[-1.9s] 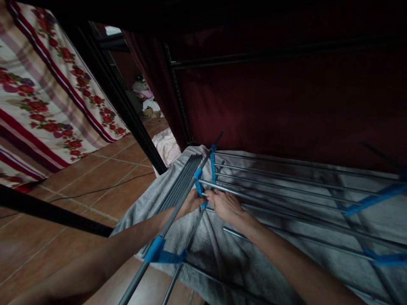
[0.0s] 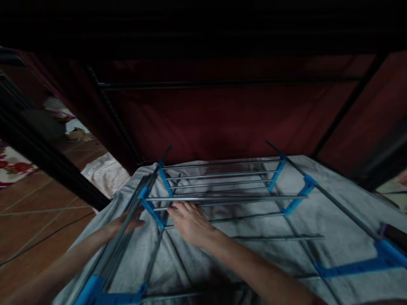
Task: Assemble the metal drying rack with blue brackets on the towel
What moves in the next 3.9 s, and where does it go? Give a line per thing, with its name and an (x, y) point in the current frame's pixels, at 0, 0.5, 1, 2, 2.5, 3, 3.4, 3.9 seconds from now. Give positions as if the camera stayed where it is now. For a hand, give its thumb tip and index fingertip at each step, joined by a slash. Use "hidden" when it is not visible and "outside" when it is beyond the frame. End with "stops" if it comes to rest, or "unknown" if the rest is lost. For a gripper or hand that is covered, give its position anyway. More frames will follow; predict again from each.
metal drying rack frame with blue brackets: (229, 222) (229, 222) (230, 218) (235, 215) stops
right hand: (176, 223)/(168, 214) (299, 221)/(299, 214) (298, 200)/(304, 189) (303, 189)/(300, 183) (304, 189)/(302, 184) (303, 189)/(299, 182) stops

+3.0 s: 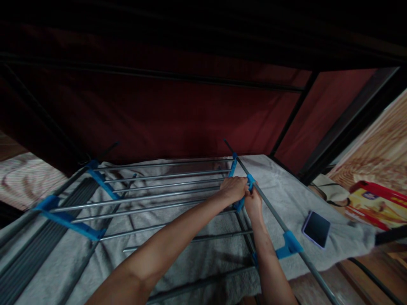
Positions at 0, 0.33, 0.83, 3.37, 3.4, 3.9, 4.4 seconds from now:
metal drying rack frame with blue brackets: (177, 220) (177, 219) (178, 219) (184, 225) (184, 225) (184, 226) (180, 227)
left hand: (246, 187)/(245, 187) (246, 188)/(244, 190) (250, 188)/(245, 190) (92, 258)/(92, 244) (94, 258)/(95, 243) (103, 245)/(98, 243) (104, 245)/(100, 244)

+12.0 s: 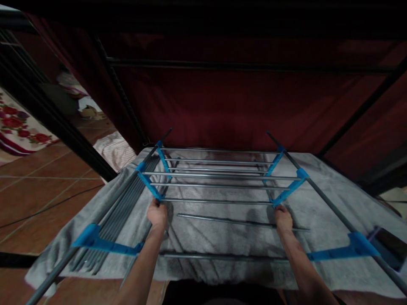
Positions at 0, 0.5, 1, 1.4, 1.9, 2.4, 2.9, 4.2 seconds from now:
left hand: (161, 207)/(162, 201) (162, 208)/(163, 199) (184, 225)/(184, 211) (217, 263)/(223, 255) (221, 257)/(228, 256) (222, 257)/(228, 255) (258, 258)/(263, 257) (262, 257)/(264, 257)

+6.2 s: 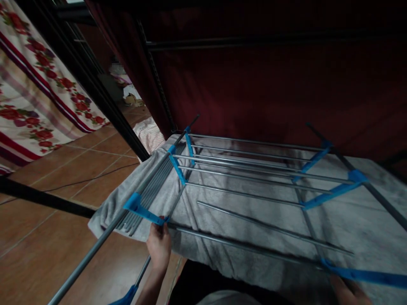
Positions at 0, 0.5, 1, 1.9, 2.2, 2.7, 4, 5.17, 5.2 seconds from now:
silver metal rod: (262, 223) (262, 223) (262, 223) (257, 218) (246, 210) (239, 202) (237, 196) (237, 187) (237, 186)
left hand: (165, 224)/(163, 219) (167, 224)/(165, 219) (184, 239)/(184, 231) (233, 217)/(239, 214) (227, 211)/(231, 208) (223, 206)/(226, 202) (223, 200)/(225, 197) (225, 189)/(227, 186) (225, 188)/(227, 185)

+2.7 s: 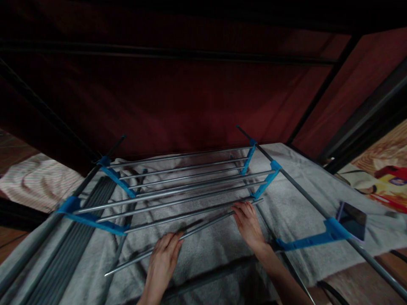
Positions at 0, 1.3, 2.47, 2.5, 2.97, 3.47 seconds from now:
silver metal rod: (197, 229) (195, 222) (191, 213) (191, 212) (190, 212) (191, 216)
left hand: (181, 243)/(184, 235) (181, 235)/(183, 228) (178, 220)/(181, 214) (179, 220)/(181, 213) (180, 218)/(183, 212) (181, 218)/(184, 211)
right hand: (237, 214)/(230, 208) (257, 205)/(258, 202) (263, 203)/(264, 192) (263, 203)/(264, 192) (260, 204)/(266, 193) (212, 217)/(205, 206)

